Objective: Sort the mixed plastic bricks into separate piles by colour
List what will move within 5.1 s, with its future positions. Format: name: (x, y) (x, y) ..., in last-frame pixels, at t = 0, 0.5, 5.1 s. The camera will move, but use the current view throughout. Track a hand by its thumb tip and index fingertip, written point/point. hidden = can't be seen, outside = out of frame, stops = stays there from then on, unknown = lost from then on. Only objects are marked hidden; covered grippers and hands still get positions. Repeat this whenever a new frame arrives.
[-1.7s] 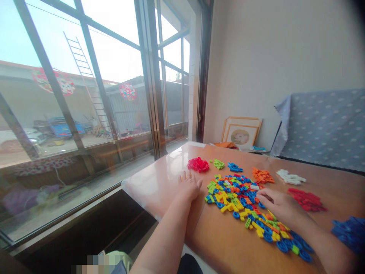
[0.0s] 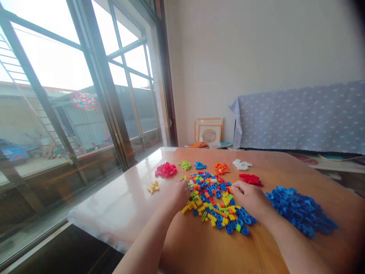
left hand: (190, 189)/(191, 184) (222, 203)/(217, 197) (188, 177)/(189, 176)

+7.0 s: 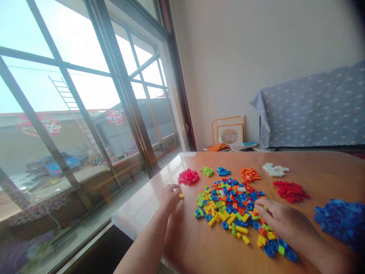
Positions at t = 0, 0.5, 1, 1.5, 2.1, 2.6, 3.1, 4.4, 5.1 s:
left hand: (179, 188)/(179, 188) (180, 189)/(181, 186) (184, 189)/(184, 191) (183, 188)/(183, 185) (204, 194)/(207, 190) (215, 207)/(216, 204) (197, 196)/(199, 193) (187, 196)/(188, 196) (182, 194)/(177, 183)

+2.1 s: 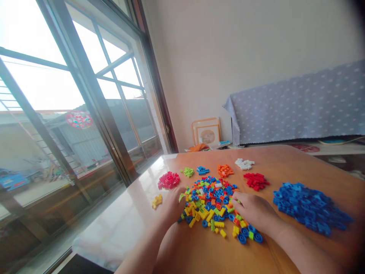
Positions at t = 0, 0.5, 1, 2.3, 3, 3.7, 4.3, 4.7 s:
left hand: (184, 197)/(187, 192) (195, 208)/(196, 205) (178, 199)/(179, 197) (167, 201)/(169, 201) (163, 200)/(157, 190) (163, 200)/(162, 192) (160, 201)/(161, 194) (160, 199)/(156, 194)
right hand: (235, 199)/(239, 207) (234, 201)/(235, 206) (233, 201)/(233, 205) (235, 197)/(233, 200) (235, 198)/(233, 201) unknown

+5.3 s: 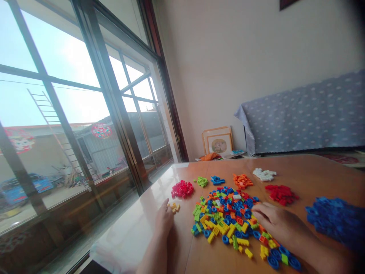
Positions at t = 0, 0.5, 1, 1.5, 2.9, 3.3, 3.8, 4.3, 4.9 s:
left hand: (168, 206)/(168, 199) (173, 201)/(170, 193) (203, 202)/(204, 196) (237, 188)/(237, 185) (269, 201)/(268, 203) (260, 203)/(263, 201) (237, 198)/(235, 194) (228, 195)/(228, 194) (227, 196)/(226, 193)
right hand: (256, 213)/(254, 216) (264, 206)/(267, 216) (274, 202)/(280, 213) (260, 208)/(258, 209) (275, 192)/(273, 200) (278, 191)/(278, 201) (279, 213)/(280, 216) (270, 217)/(273, 219) (297, 202)/(299, 206)

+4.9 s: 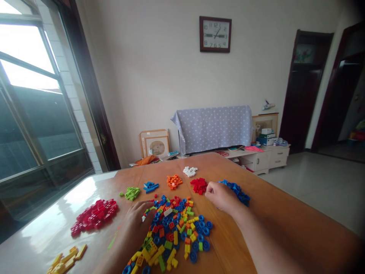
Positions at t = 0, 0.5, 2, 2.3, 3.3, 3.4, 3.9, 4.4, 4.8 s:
left hand: (156, 210)/(156, 204) (155, 210)/(156, 206) (154, 221)/(157, 218) (155, 221)/(157, 217) (167, 223)/(173, 218) (167, 222)/(172, 217) (165, 219)/(169, 217) (163, 221)/(165, 219) (157, 220)/(160, 218)
right hand: (209, 194)/(210, 196) (221, 188)/(221, 191) (206, 219)/(201, 219) (206, 219)/(202, 218) (202, 209)/(200, 208) (209, 206)/(207, 205) (208, 199)/(205, 200) (210, 200)/(210, 202) (203, 207)/(204, 210)

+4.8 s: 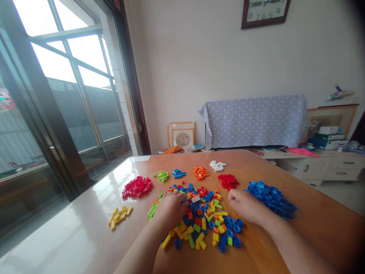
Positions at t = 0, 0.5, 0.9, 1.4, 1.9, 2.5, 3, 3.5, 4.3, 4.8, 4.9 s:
pale yellow brick: hidden hidden hidden hidden hidden hidden hidden hidden (175, 200) (174, 193) (170, 187)
left hand: (188, 202)/(190, 201) (180, 202)/(184, 200) (185, 206)/(188, 202) (194, 205)/(198, 205) (181, 202)/(184, 203) (183, 206)/(191, 207) (172, 201)/(178, 200) (175, 199)/(179, 200) (178, 203)/(178, 200) (174, 197)/(176, 194) (171, 191)/(172, 186)
right hand: (232, 201)/(234, 205) (229, 203)/(229, 208) (227, 205)/(226, 209) (213, 212)/(211, 208) (220, 210)/(219, 212) (218, 209)/(216, 210) (219, 209)/(217, 211) stops

